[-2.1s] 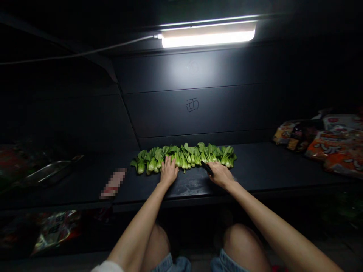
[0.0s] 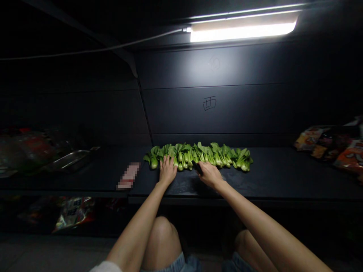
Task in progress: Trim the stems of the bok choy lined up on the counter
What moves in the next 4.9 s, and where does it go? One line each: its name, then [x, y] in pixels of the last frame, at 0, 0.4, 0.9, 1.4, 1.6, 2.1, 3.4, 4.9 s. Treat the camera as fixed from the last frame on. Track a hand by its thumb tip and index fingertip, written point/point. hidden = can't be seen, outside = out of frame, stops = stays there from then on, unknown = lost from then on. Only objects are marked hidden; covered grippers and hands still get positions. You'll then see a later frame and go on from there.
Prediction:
black-handled knife: [199, 169] [195, 170] [192, 170] [185, 169] [182, 168] [180, 167] [178, 169] [183, 170]
left hand: [175, 166]/[173, 158] [175, 168]/[174, 159] [171, 167]/[170, 158] [165, 169]/[164, 160] [166, 169]/[164, 160] [166, 169]/[165, 160] [162, 169]/[162, 162] [162, 163]/[159, 164]
right hand: [200, 171]/[199, 168] [196, 172]/[194, 169] [192, 171]/[191, 168] [184, 170]/[185, 168] [182, 169]/[183, 167] [180, 168]/[182, 167] [176, 170]/[177, 169] [183, 172]/[182, 169]

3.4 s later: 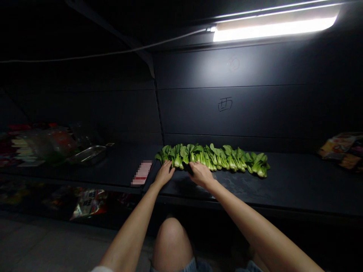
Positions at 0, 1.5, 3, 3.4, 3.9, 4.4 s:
black-handled knife: [191, 170] [196, 171] [212, 171] [217, 172] [218, 171] [223, 171]
left hand: [173, 168]/[173, 162] [174, 163]/[170, 163] [189, 160]/[187, 155] [190, 160]/[190, 154] [187, 162]/[187, 160] [204, 162]/[199, 157]
right hand: [189, 171]/[190, 169] [196, 173]/[194, 170] [212, 173]/[209, 169] [219, 174]/[217, 171] [219, 174]/[217, 171] [224, 173]/[221, 169]

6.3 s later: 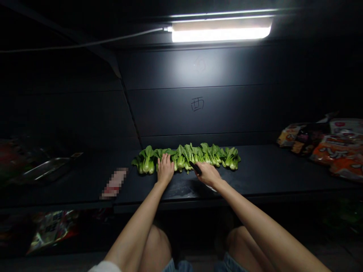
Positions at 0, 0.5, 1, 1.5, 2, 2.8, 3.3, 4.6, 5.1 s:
black-handled knife: [197, 169] [194, 171] [203, 170] [214, 170] [224, 171] [237, 170] [244, 171] [232, 171] [216, 172]
left hand: [172, 163]/[171, 156] [167, 166]/[169, 159] [174, 166]/[176, 159] [181, 165]/[182, 159] [187, 165]/[189, 159] [191, 165]/[193, 159] [192, 165]/[194, 160] [189, 165]/[191, 158] [182, 165]/[183, 158]
right hand: [197, 171]/[196, 168] [193, 173]/[193, 170] [205, 172]/[203, 169] [215, 172]/[213, 168] [224, 172]/[222, 168] [236, 172]/[233, 167] [242, 171]/[240, 166] [232, 173]/[229, 168] [217, 174]/[214, 169]

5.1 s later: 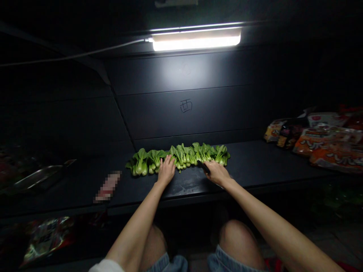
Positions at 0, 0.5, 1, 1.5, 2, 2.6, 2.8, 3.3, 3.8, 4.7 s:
black-handled knife: [206, 169] [192, 171] [185, 173] [179, 175] [175, 177] [173, 175] [176, 172] [175, 172] [170, 175] [164, 177]
left hand: [174, 165]/[175, 159] [166, 167]/[168, 160] [163, 170]/[163, 163] [159, 172]/[160, 164] [157, 172]/[158, 164] [157, 174]/[158, 166] [158, 173]/[159, 166] [158, 172]/[159, 165] [154, 174]/[154, 166] [147, 174]/[149, 168]
right hand: [206, 171]/[204, 166] [193, 173]/[191, 170] [185, 176]/[183, 171] [179, 178]/[177, 173] [176, 178]/[174, 174] [172, 177]/[173, 172] [173, 173]/[175, 170] [172, 174]/[173, 170] [171, 177]/[170, 174] [165, 178]/[164, 174]

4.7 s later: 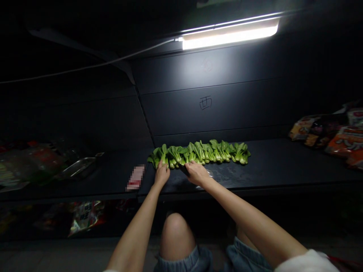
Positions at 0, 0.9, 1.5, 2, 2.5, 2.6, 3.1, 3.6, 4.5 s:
black-handled knife: [187, 172] [193, 170] [203, 167] [211, 166] [220, 165] [221, 164] [228, 164] [234, 165] [247, 166]
left hand: [167, 168]/[169, 163] [171, 165]/[170, 157] [176, 165]/[177, 156] [181, 163]/[182, 155] [185, 162]/[186, 154] [186, 162]/[187, 154] [190, 161]/[191, 154] [193, 161]/[194, 154] [199, 161]/[200, 153]
right hand: [188, 173]/[186, 169] [196, 171]/[193, 168] [205, 169]/[203, 166] [214, 168]/[211, 165] [222, 167]/[220, 163] [224, 167]/[222, 163] [229, 167]/[227, 163] [235, 167]/[233, 164] [248, 168]/[246, 164]

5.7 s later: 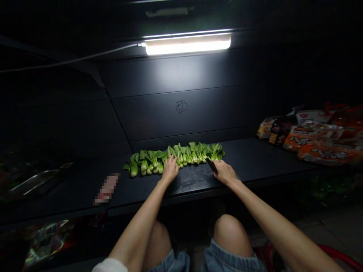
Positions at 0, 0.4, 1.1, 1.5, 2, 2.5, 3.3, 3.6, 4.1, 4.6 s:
black-handled knife: [213, 167] [207, 167] [195, 169] [189, 170] [183, 173] [178, 174] [174, 175] [176, 173] [191, 168] [197, 168]
left hand: [176, 165]/[177, 157] [173, 166]/[175, 159] [167, 167]/[168, 159] [165, 167]/[167, 159] [162, 169]/[163, 161] [159, 170]/[161, 162] [156, 170]/[158, 162] [156, 170]/[158, 162] [161, 169]/[163, 162] [166, 168]/[168, 160]
right hand: [214, 169]/[212, 165] [209, 170]/[207, 166] [196, 172]/[194, 168] [190, 173]/[188, 169] [184, 176]/[182, 172] [180, 176]/[177, 172] [177, 177]/[174, 173] [179, 175]/[177, 172] [190, 170]/[189, 167] [199, 170]/[197, 166]

